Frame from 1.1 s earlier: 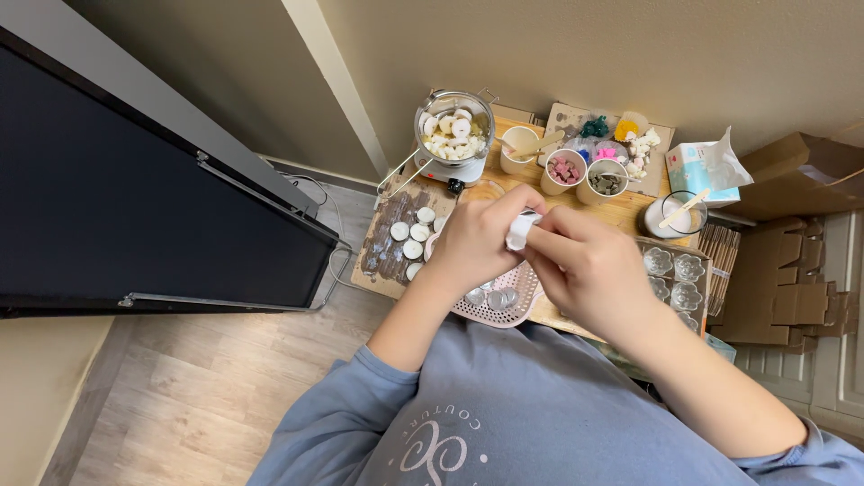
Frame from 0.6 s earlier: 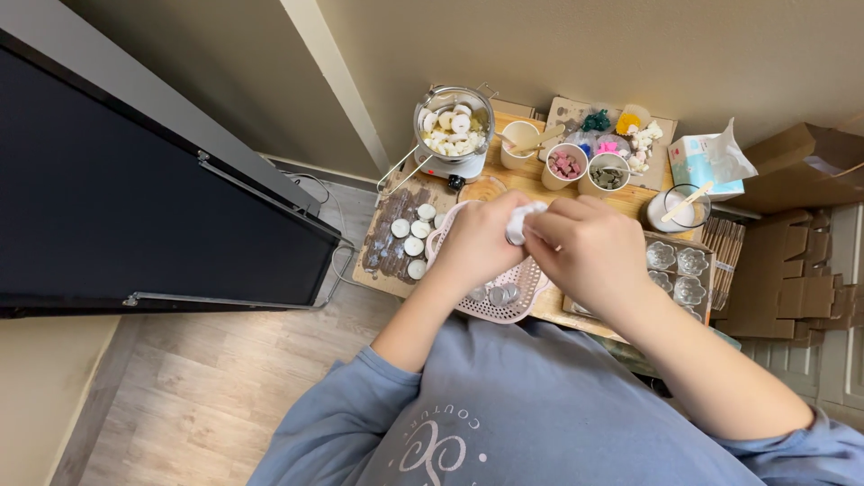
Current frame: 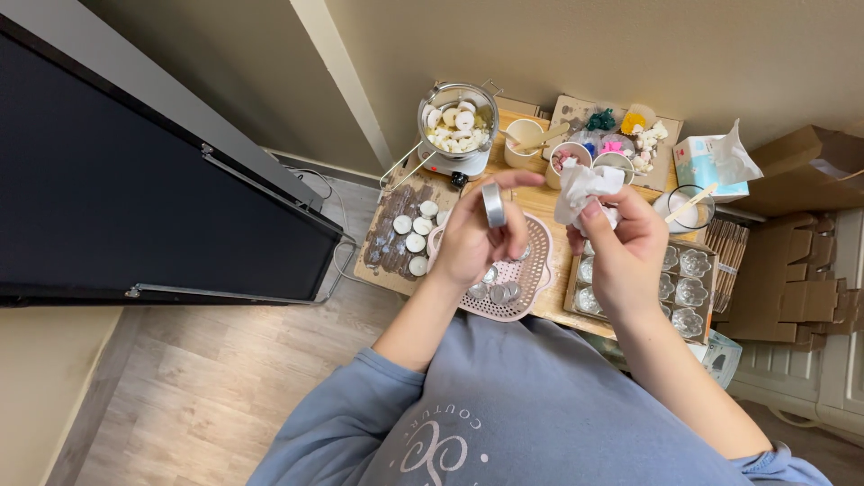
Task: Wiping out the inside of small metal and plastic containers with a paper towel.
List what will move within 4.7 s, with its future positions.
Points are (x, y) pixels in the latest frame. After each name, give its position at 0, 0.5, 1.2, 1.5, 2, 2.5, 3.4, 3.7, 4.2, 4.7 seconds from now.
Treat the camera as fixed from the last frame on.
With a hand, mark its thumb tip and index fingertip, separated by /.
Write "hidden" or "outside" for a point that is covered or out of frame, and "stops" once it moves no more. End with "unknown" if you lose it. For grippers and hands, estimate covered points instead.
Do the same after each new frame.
small aluminum tealight cup: (494, 205) (506, 218) (517, 212) (523, 225) (509, 202) (513, 204) (538, 189) hidden hidden hidden
crumpled white paper towel: (587, 193) (524, 183) (537, 179) (516, 181) (550, 213) (528, 199) (542, 188) (545, 180) (554, 186) (544, 188)
left hand: (490, 190)/(535, 183) (521, 212)/(531, 235) (518, 206)/(525, 214) (518, 221)/(515, 211) (501, 199)/(492, 202) (516, 219)/(496, 212) (529, 187)/(510, 192) (522, 188)/(522, 170) (534, 196)/(540, 161) (525, 191)/(539, 153)
right hand: (589, 207)/(582, 198) (530, 208)/(528, 200) (545, 210)/(540, 200) (542, 207)/(533, 189) (565, 224)/(565, 214) (537, 213)/(545, 199) (538, 196)/(529, 191) (541, 193)/(552, 196) (554, 199)/(563, 201) (539, 195)/(533, 193)

